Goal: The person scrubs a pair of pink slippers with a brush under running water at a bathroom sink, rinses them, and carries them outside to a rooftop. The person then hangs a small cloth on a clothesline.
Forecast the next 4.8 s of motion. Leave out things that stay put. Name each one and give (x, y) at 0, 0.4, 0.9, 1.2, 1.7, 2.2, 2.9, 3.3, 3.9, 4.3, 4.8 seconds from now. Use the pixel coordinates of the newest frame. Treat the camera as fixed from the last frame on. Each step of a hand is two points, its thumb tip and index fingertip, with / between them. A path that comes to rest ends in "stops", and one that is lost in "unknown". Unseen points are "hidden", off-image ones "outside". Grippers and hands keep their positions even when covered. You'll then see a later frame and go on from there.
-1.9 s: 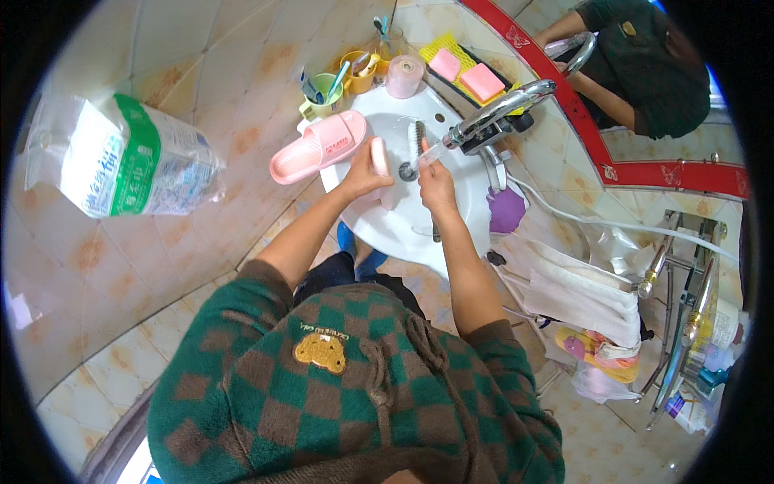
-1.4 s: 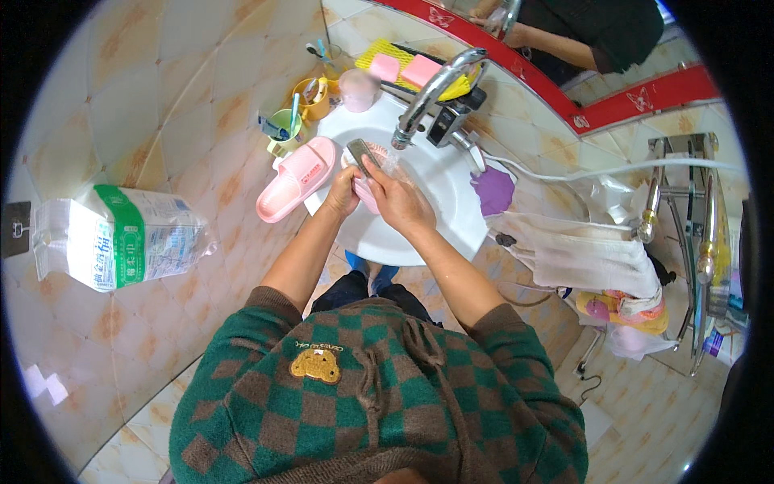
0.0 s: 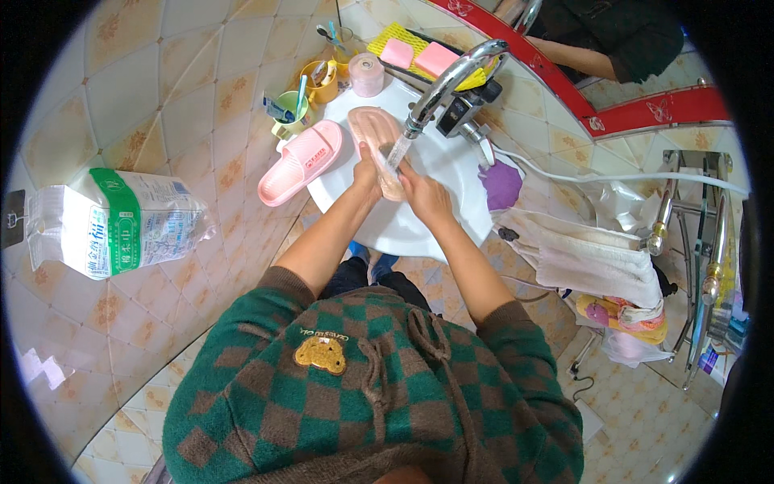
pink slipper: (380, 148) (384, 139) (378, 144) (382, 153) (363, 170) (363, 170) (364, 167) (381, 182) (403, 190) (430, 200) (430, 200)
grey scrubbing brush: hidden hidden hidden hidden (404, 180) (398, 153) (404, 153) (423, 189) hidden hidden hidden
left hand: (363, 143)/(384, 151) (385, 139)/(404, 142) (366, 133)/(404, 141) (366, 139)/(397, 140) (363, 155)/(390, 163) (372, 155)/(393, 166) (376, 159)/(393, 168) (393, 174)/(395, 179) (370, 124)/(395, 125) (410, 143)/(410, 147) (410, 109)/(416, 106)
right hand: (400, 184)/(398, 164) (412, 157)/(414, 139) (406, 198)/(405, 175) (406, 179)/(410, 157) (416, 171)/(414, 197) (417, 142)/(395, 151) (411, 145)/(395, 155) (424, 182)/(432, 176) (394, 91)/(362, 86) (385, 123)/(386, 122) (420, 138)/(394, 133)

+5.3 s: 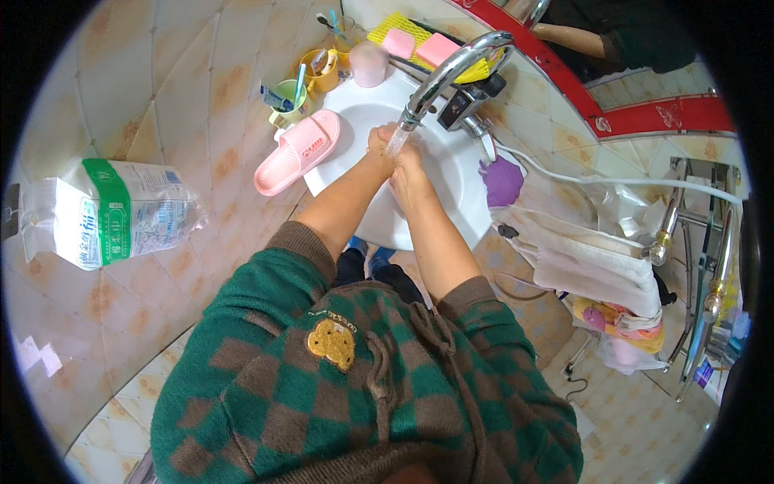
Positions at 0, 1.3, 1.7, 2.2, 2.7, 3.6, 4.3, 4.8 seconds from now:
pink slipper: hidden (398, 177) (380, 132) (373, 142) (380, 149) (382, 159) (398, 170) (373, 164)
grey scrubbing brush: hidden (369, 168) (375, 200) (405, 176) (407, 185) (390, 179) (398, 173) (405, 169)
left hand: (406, 144)/(403, 141) (374, 168)/(363, 167) (383, 156)/(384, 144) (374, 159)/(370, 146) (368, 143)/(385, 142) (376, 149)/(380, 153) (412, 172)/(402, 160) (374, 154)/(359, 143)
right hand: (403, 125)/(391, 130) (403, 183)/(417, 171) (416, 147)/(409, 143) (398, 199)/(399, 178) (429, 223)/(425, 202) (404, 180)/(401, 167) (423, 179)/(410, 174) (429, 210)/(424, 189)

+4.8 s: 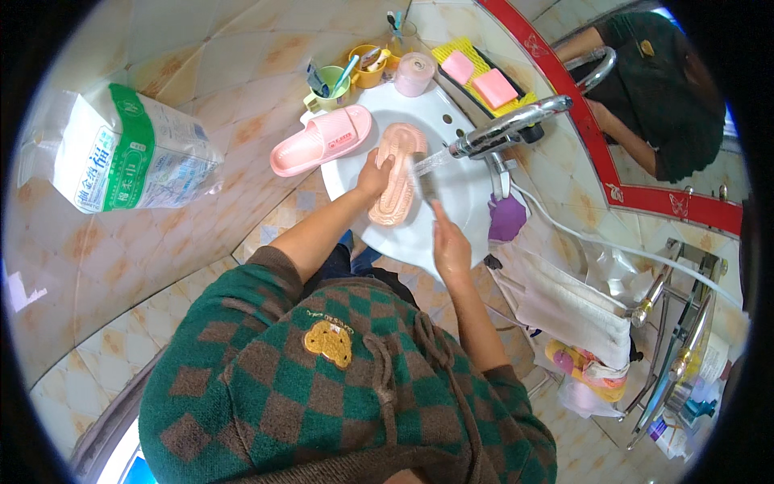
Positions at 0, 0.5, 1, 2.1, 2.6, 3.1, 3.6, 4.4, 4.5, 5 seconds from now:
pink slipper: (397, 173) (398, 171) (420, 163) (387, 184) (413, 196) (424, 203) (422, 201) (424, 197) (422, 197) (412, 198)
grey scrubbing brush: (426, 185) (402, 169) (424, 204) (416, 223) stops
left hand: (395, 162)/(382, 146) (376, 148)/(386, 154) (402, 140)/(407, 145) (390, 175)/(404, 190) (401, 167)/(401, 158) (403, 167)/(406, 165) (398, 162)/(405, 160) (405, 143)/(419, 148) (404, 142)/(417, 148) (410, 150)/(408, 152)
right hand: (436, 229)/(436, 208) (419, 198)/(416, 179) (440, 255)/(431, 224) (405, 172)/(419, 143) (431, 198)/(434, 170) (441, 193)/(437, 174) (440, 192)/(435, 173) (437, 191)/(442, 169) (435, 192)/(441, 170) (426, 193)/(428, 167)

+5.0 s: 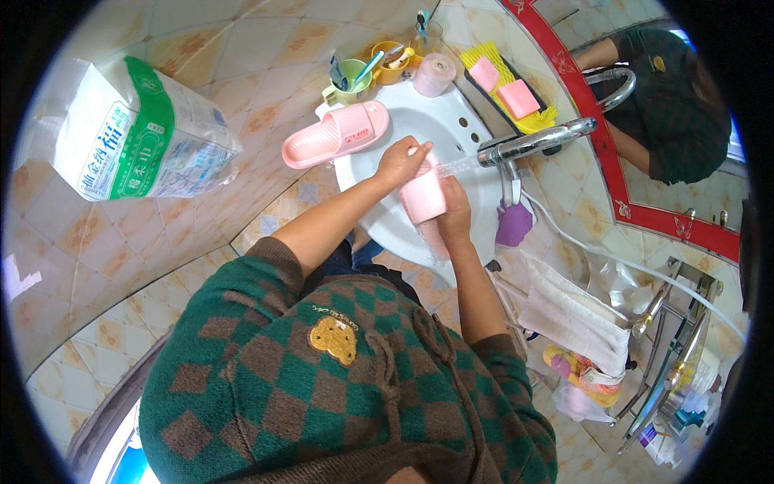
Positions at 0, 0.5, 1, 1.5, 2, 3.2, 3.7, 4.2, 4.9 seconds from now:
pink slipper: (424, 198) (430, 165) (448, 167) (446, 131) (461, 159) (422, 174) (394, 186) (394, 199) (301, 258)
pink slipper: (336, 134) (336, 133) (354, 166) (407, 188) (411, 204) (406, 124) (373, 139) (386, 152) (289, 223)
small pink, white and orange cloth bundle: (596, 384) (596, 384) (596, 384) (596, 384) (596, 384) (596, 384) (596, 384) (610, 372) (564, 387)
chrome faucet lever: (513, 190) (513, 190) (513, 190) (513, 190) (513, 190) (511, 168) (515, 185) stops
left hand: (425, 151)/(423, 153) (351, 134)/(331, 127) (348, 149)/(345, 142) (414, 145)/(431, 161) (426, 171)/(432, 164) (385, 126)/(407, 135) (352, 142)/(377, 135) (357, 148)/(382, 141) (269, 231)/(284, 220)
right hand: (440, 194)/(443, 169) (444, 168)/(452, 150) (446, 166)/(484, 158) (422, 166)/(475, 143) (465, 179)/(474, 160) (499, 182)/(508, 168) (474, 274)/(480, 261) (596, 360)/(609, 391) (576, 413)/(585, 390)

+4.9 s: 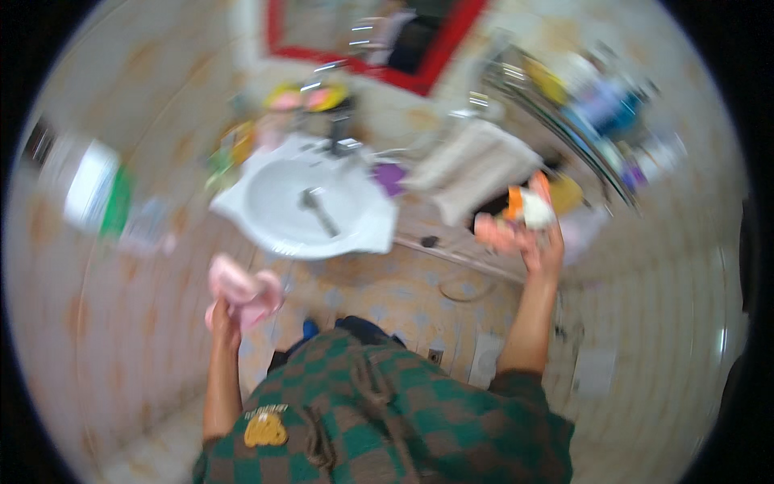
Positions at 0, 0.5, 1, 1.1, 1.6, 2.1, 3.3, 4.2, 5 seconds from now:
pink slipper: (255, 305) (275, 422) outside outside outside outside outside outside outside
pink slipper: (231, 281) (257, 444) outside outside outside outside outside outside outside
small pink, white and orange cloth bundle: (518, 217) (326, 301) (249, 438) (250, 465) outside outside hidden hidden outside
left hand: (219, 292)/(228, 285) (247, 461)/(238, 441) outside outside outside outside outside outside outside
right hand: (547, 217)/(535, 200) (334, 279)/(311, 281) (239, 431)/(230, 435) (238, 462)/(234, 468) outside outside unknown

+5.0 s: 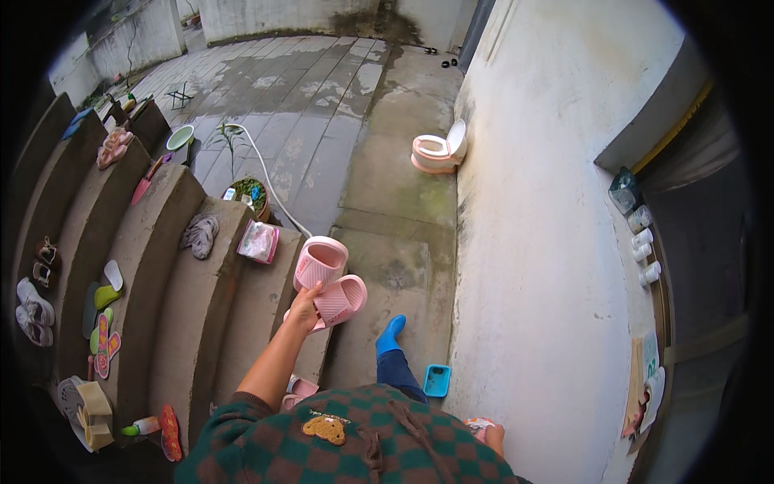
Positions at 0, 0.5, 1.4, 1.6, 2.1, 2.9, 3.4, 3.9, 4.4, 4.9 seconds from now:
pink slipper: (335, 302) (295, 269) (314, 157) (309, 155) (348, 100) (380, 74) (412, 70) (440, 60) stops
pink slipper: (318, 266) (275, 240) (303, 140) (293, 141) (336, 89) (372, 65) (403, 61) (432, 52) stops
small pink, white and orange cloth bundle: (479, 427) (481, 227) (466, 134) (452, 93) (449, 80) (457, 48) (464, 49) (470, 49) (463, 42) (423, 20)
left hand: (320, 282)/(319, 279) (296, 208)/(295, 213) (329, 98)/(325, 103) (321, 99)/(317, 105) (359, 55)/(356, 60) (393, 36)/(392, 39) (419, 30)/(416, 37) (440, 24)/(438, 29) (407, 29)/(405, 33) (389, 24)/(388, 26)
right hand: (486, 424)/(485, 418) (488, 225)/(488, 224) (468, 131)/(469, 135) (458, 91)/(458, 93) (451, 78)/(454, 81) (461, 49)/(462, 49) (466, 57)/(467, 58) (473, 48)/(474, 50) (466, 41)/(466, 43) (426, 19)/(423, 19)

